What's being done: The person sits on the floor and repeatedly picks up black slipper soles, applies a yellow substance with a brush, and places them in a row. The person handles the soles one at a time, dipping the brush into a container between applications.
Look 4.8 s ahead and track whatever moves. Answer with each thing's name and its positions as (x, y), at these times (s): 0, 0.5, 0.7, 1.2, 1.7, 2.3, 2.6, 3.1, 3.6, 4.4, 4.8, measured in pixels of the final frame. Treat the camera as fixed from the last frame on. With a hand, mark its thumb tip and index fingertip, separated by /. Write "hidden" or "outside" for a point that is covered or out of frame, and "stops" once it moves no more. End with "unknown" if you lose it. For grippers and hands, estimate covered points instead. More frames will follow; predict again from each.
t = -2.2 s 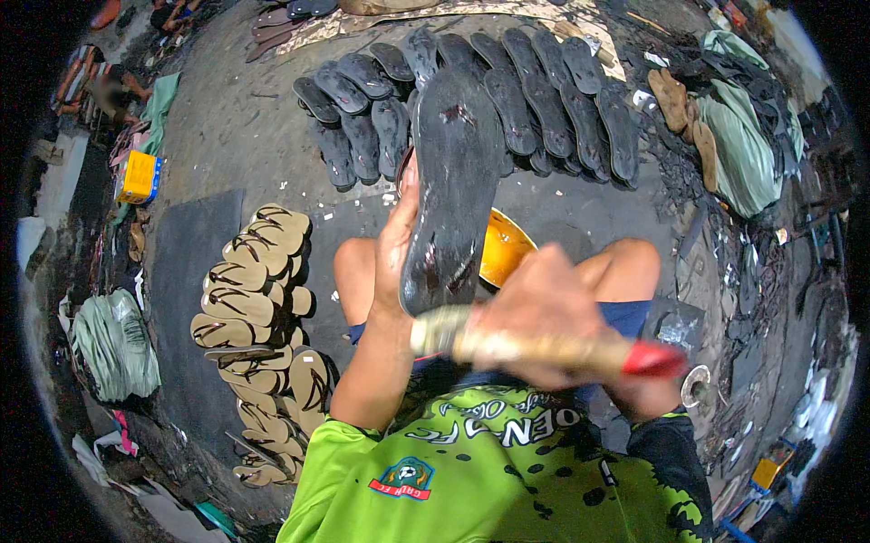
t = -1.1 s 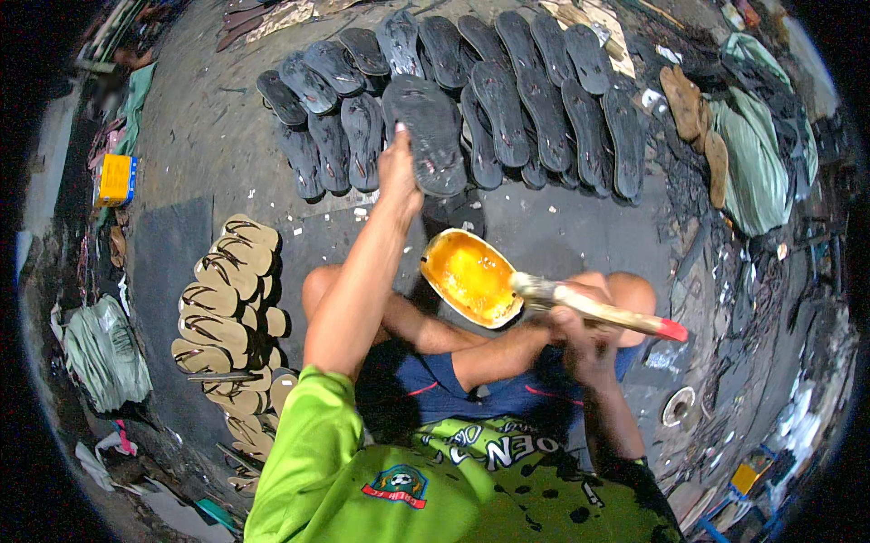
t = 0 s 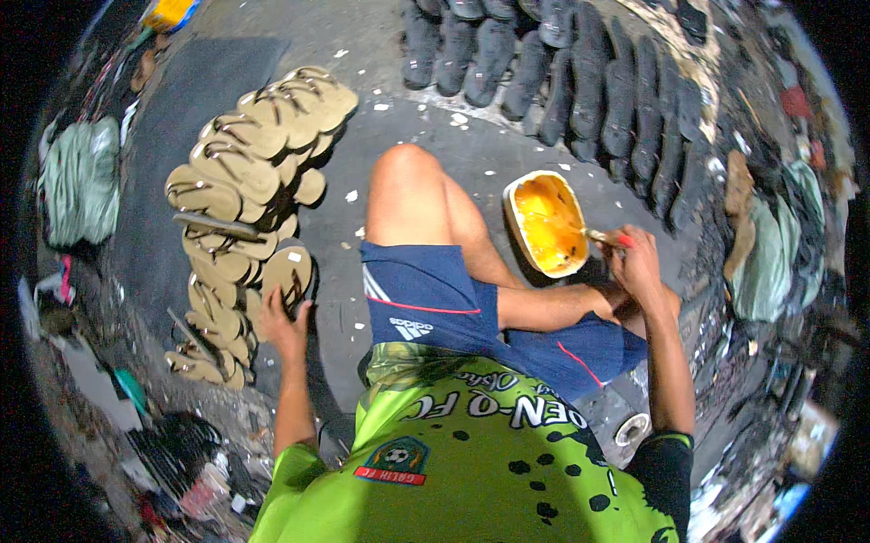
wooden brush with red tip: (605, 239) (604, 237) (595, 235) (697, 218) (659, 178) (698, 189) (729, 211) (698, 271) (582, 377) (747, 240) (684, 306)
tan flip-flop with black sole: (285, 285) (376, 219) (403, 206) (364, 195) (561, 239) (617, 237) (639, 256) (626, 245) (572, 245) (584, 262) (532, 203)
left hand: (307, 303)/(276, 286) (348, 219)/(351, 213) (386, 233)/(373, 214) (342, 207)/(376, 178) (532, 255)/(552, 242) (578, 299)/(567, 269) (553, 291)/(577, 276) (582, 244)/(604, 186) (527, 212)/(577, 197) (514, 252)/(557, 216) (452, 199)/(486, 168)
right hand: (614, 248)/(612, 237) (612, 253)/(609, 241) (604, 252)/(600, 239) (686, 212)/(669, 190) (659, 172)/(625, 152) (685, 182)/(658, 164) (737, 205)/(709, 171) (697, 259)/(668, 240) (560, 367)/(568, 338) (722, 215)/(711, 195) (649, 290)/(663, 270)

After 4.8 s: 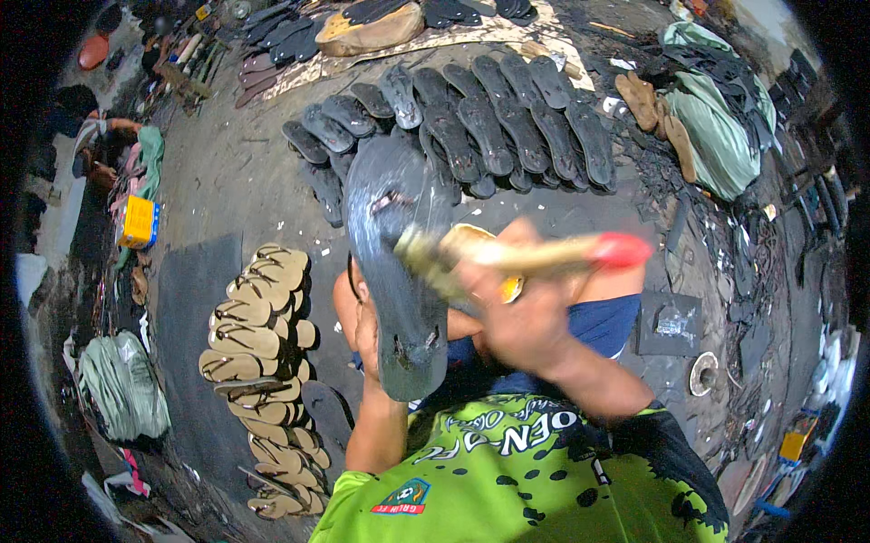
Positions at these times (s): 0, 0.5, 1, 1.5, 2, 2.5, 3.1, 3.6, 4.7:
wooden brush with red tip: (523, 257) (495, 245) (499, 240) (486, 369) (485, 360) (470, 120) (529, 247) (499, 241) (534, 245)
tan flip-flop with black sole: (401, 267) (391, 271) (398, 261) (366, 246) (371, 232) (400, 241) (386, 167) (409, 152) (409, 152)
tan flip-flop with black sole: (328, 418) (328, 418) (328, 418) (328, 418) (328, 418) (328, 418) (328, 418) (328, 418) (336, 364)
left hand: (354, 295)/(373, 263) (360, 271)/(392, 243) (364, 259)/(398, 234) (348, 232)/(375, 199) (360, 235)/(374, 206) (386, 263)/(411, 230) (374, 167)/(397, 169) (381, 188)/(383, 189) (354, 382)/(329, 380)
right hand: (469, 270)/(476, 247) (458, 269)/(432, 257) (458, 259)/(433, 229) (456, 357)/(446, 347) (443, 369)/(431, 353) (445, 144)/(437, 133) (501, 258)/(499, 243) (496, 251)/(493, 240) (549, 251)/(541, 243)

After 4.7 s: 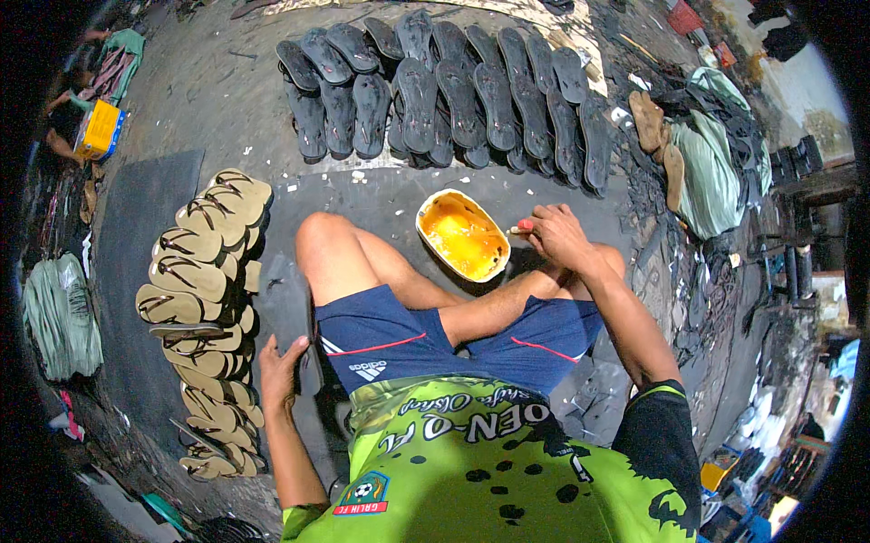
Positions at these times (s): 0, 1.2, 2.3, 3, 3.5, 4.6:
wooden brush with red tip: (521, 228) (565, 197) (579, 147) (581, 233) (502, 342) (506, 305)
tan flip-flop with black sole: (283, 312) (418, 262) (449, 267) (402, 228) (390, 212) (420, 192)
left hand: (305, 339)/(274, 331) (388, 268)/(406, 222) (410, 251)/(430, 204) (353, 243)/(382, 212) (329, 220)/(390, 202) (373, 180)/(391, 135)
right hand: (534, 238)/(529, 229) (521, 195)/(505, 184) (503, 168)/(515, 146) (519, 234)/(537, 216) (460, 334)/(445, 325) (445, 329)/(442, 310)

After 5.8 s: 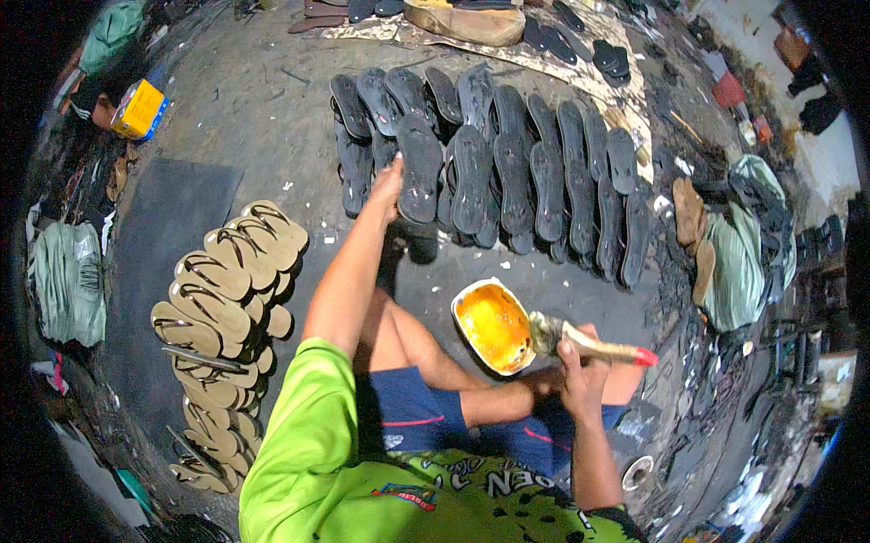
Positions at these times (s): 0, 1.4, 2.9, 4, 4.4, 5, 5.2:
wooden brush with red tip: (589, 345) (567, 295) (700, 281) (612, 360) (618, 345) (581, 413) (502, 492)
tan flip-flop with black sole: hidden (179, 429) (347, 369) (506, 462) (493, 449) (458, 417) (450, 433)
left hand: (398, 155)/(415, 165) (186, 425)/(178, 423) (346, 361)/(349, 335) (449, 401)/(473, 351) (409, 378)/(442, 344) (391, 342)/(433, 323) (358, 334)/(415, 324)
right hand: (560, 343)/(561, 341) (562, 308)/(566, 299) (709, 282)/(687, 248) (560, 375)/(570, 352) (575, 359)/(575, 337) (527, 423)/(522, 420) (467, 485)/(468, 480)

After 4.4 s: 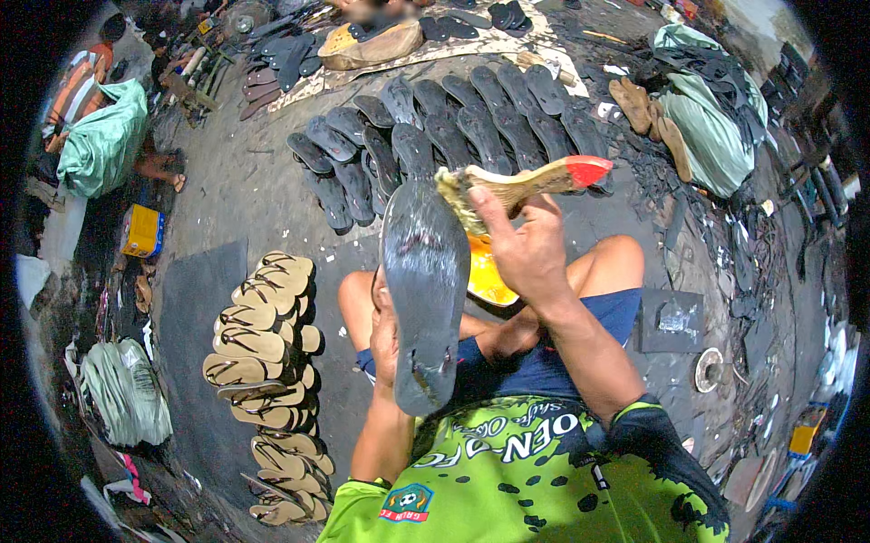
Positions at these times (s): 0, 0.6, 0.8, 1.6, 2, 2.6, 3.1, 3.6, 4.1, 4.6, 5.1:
wooden brush with red tip: (519, 186) (498, 243) (488, 369) (484, 408) (483, 418) (460, 373) (506, 150) (480, 334) (544, 237) (507, 250) (528, 198)
tan flip-flop with black sole: (426, 295) (408, 291) (373, 270) (406, 255) (394, 253) (399, 247) (391, 285) (321, 241) (360, 182) stops
tan flip-flop with black sole: hidden hidden hidden hidden hidden hidden hidden hidden hidden (273, 438) (294, 443)
left hand: (377, 289)/(399, 259) (365, 276)/(394, 253) (329, 266)/(360, 240) (366, 229)/(404, 209) (352, 227)/(391, 206) (359, 228)/(382, 195) (352, 281)/(375, 248) (295, 232)/(317, 215) (339, 173)/(351, 176) (256, 377)/(252, 377) (279, 445)/(279, 451)
right hand: (479, 208)/(481, 199) (463, 276)/(431, 255) (456, 375)/(439, 355) (471, 398)/(439, 380) (468, 401)/(440, 383) (437, 373)/(415, 349) (446, 192)/(424, 172) (454, 333)/(444, 320) (517, 241)/(521, 240) (516, 255)/(501, 247) (521, 210)/(518, 174)

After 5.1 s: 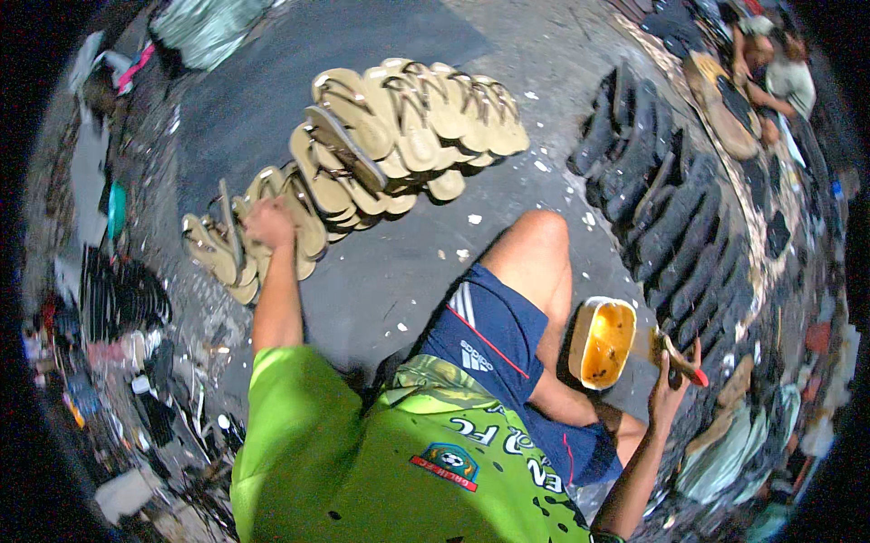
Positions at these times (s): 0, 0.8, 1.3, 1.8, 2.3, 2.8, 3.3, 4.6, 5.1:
wooden brush with red tip: (677, 358) (635, 370) (731, 404) (712, 419) (617, 488) (716, 430) (729, 469) (552, 515) (742, 445)
tan flip-flop with black sole: (296, 217) (525, 256) (570, 297) (636, 389) (669, 362) (650, 391) (648, 396) (658, 385) (611, 439)
left hand: (281, 202)/(274, 204) (484, 291)/(489, 266) (554, 281)/(565, 271) (621, 360)/(636, 366) (659, 328)/(679, 311) (613, 356)/(638, 329) (614, 371)/(630, 340) (650, 341)/(676, 337) (613, 393)/(639, 385)
right hand: (666, 357)/(692, 340) (634, 380)/(640, 371) (728, 396)/(721, 375) (686, 406)/(700, 398) (608, 452)/(625, 443) (716, 406)/(723, 399) (732, 431)/(751, 430) (546, 487)/(569, 479) (726, 428)/(737, 420)

